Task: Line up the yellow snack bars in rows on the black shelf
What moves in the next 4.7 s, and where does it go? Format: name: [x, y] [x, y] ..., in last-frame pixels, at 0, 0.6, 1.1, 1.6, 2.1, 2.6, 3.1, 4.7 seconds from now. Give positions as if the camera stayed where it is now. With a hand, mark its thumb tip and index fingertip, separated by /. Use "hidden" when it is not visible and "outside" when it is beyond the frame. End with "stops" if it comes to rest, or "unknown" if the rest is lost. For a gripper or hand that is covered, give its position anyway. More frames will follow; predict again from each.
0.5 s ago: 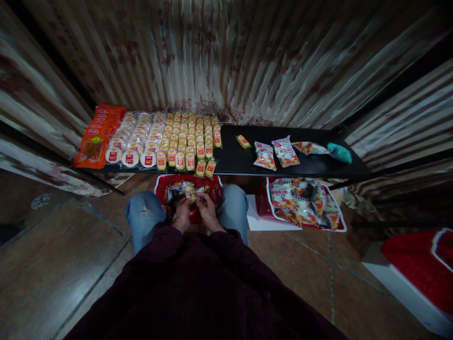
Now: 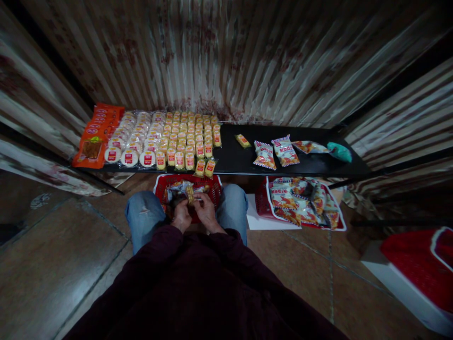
yellow snack bar: [190, 196] [189, 195] [194, 191] [209, 182] [223, 163] [226, 148] [222, 145] [219, 151]
right hand: [196, 200]/[192, 198] [196, 203]/[192, 198] [194, 199]/[194, 194] [211, 187]/[211, 181] [224, 169]/[224, 164] [228, 152]/[227, 150] [223, 149]/[222, 147] [223, 120]/[218, 119]

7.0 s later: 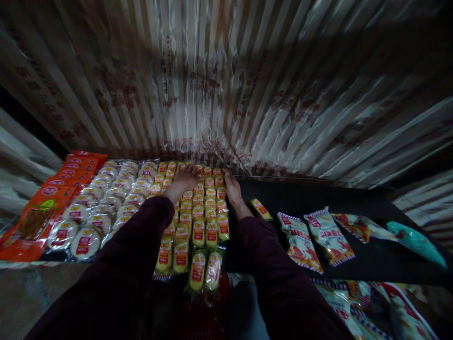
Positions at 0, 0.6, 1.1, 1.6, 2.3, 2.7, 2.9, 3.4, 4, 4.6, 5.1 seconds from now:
left hand: [199, 175]/[198, 170] [203, 180]/[200, 176] [203, 179]/[202, 173] [194, 183]/[195, 174] [173, 191]/[178, 178] [167, 187]/[170, 177] [165, 182]/[167, 172] [166, 179]/[169, 172] [162, 180]/[163, 170] [151, 243]/[152, 223] [153, 251]/[152, 230]
right hand: [227, 173]/[222, 170] [216, 179]/[212, 175] [218, 179]/[213, 175] [203, 185]/[201, 177] [173, 191]/[174, 182] [168, 185]/[170, 179] [166, 181]/[170, 174] [167, 177]/[170, 173] [165, 178]/[167, 173] [159, 250]/[162, 230] [158, 257]/[161, 235]

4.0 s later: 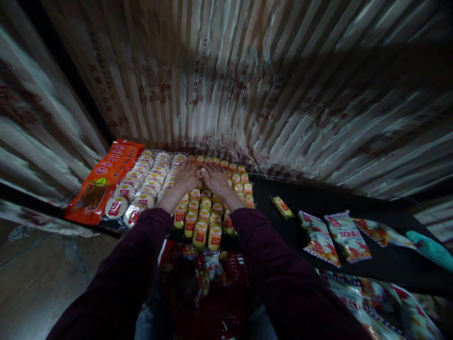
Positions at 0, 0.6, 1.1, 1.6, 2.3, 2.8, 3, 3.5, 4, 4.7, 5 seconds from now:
left hand: [198, 171]/[197, 164] [192, 223]/[191, 207] [192, 230]/[189, 213] [194, 226]/[192, 209] [200, 219]/[196, 203] [204, 218]/[198, 201] [203, 218]/[197, 201] [203, 219]/[196, 203] [210, 232]/[206, 213] [220, 237]/[219, 219] [203, 242]/[198, 222]
right hand: [202, 170]/[201, 166] [201, 229]/[201, 213] [199, 234]/[200, 218] [200, 226]/[200, 211] [210, 221]/[214, 206] [212, 220]/[216, 205] [225, 222]/[230, 207] [226, 222]/[233, 208] [229, 225]/[238, 211] [237, 224]/[243, 210] [227, 238]/[233, 220]

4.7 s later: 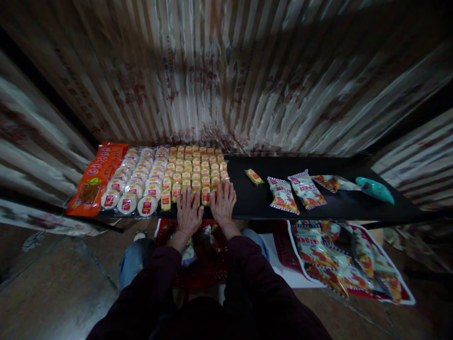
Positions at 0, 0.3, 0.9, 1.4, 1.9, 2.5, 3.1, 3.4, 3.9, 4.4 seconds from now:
left hand: [201, 207]/[198, 192] [186, 212]/[180, 197] [179, 207]/[172, 194] [181, 206]/[176, 192] [181, 204]/[178, 190] [182, 207]/[180, 193] [200, 212]/[200, 197] unknown
right hand: [213, 194]/[218, 182] [205, 206]/[209, 191] unknown

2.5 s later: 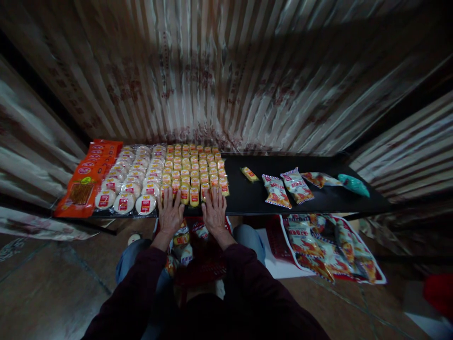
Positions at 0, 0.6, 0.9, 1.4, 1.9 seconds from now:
left hand: [181, 205]/[180, 191] [200, 209]/[200, 194] unknown
right hand: [204, 205]/[205, 191] [211, 198]/[212, 185] [210, 193]/[211, 179] [205, 190]/[210, 178] [205, 192]/[208, 179]

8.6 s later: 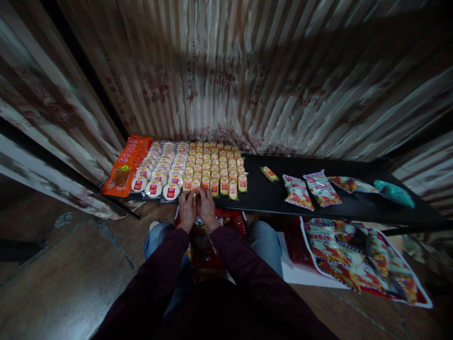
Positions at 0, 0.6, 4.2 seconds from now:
left hand: [193, 199]/[195, 191] [193, 201]/[195, 190] [204, 237]/[205, 235]
right hand: [200, 197]/[197, 190] [199, 200]/[197, 187] [212, 233]/[210, 227]

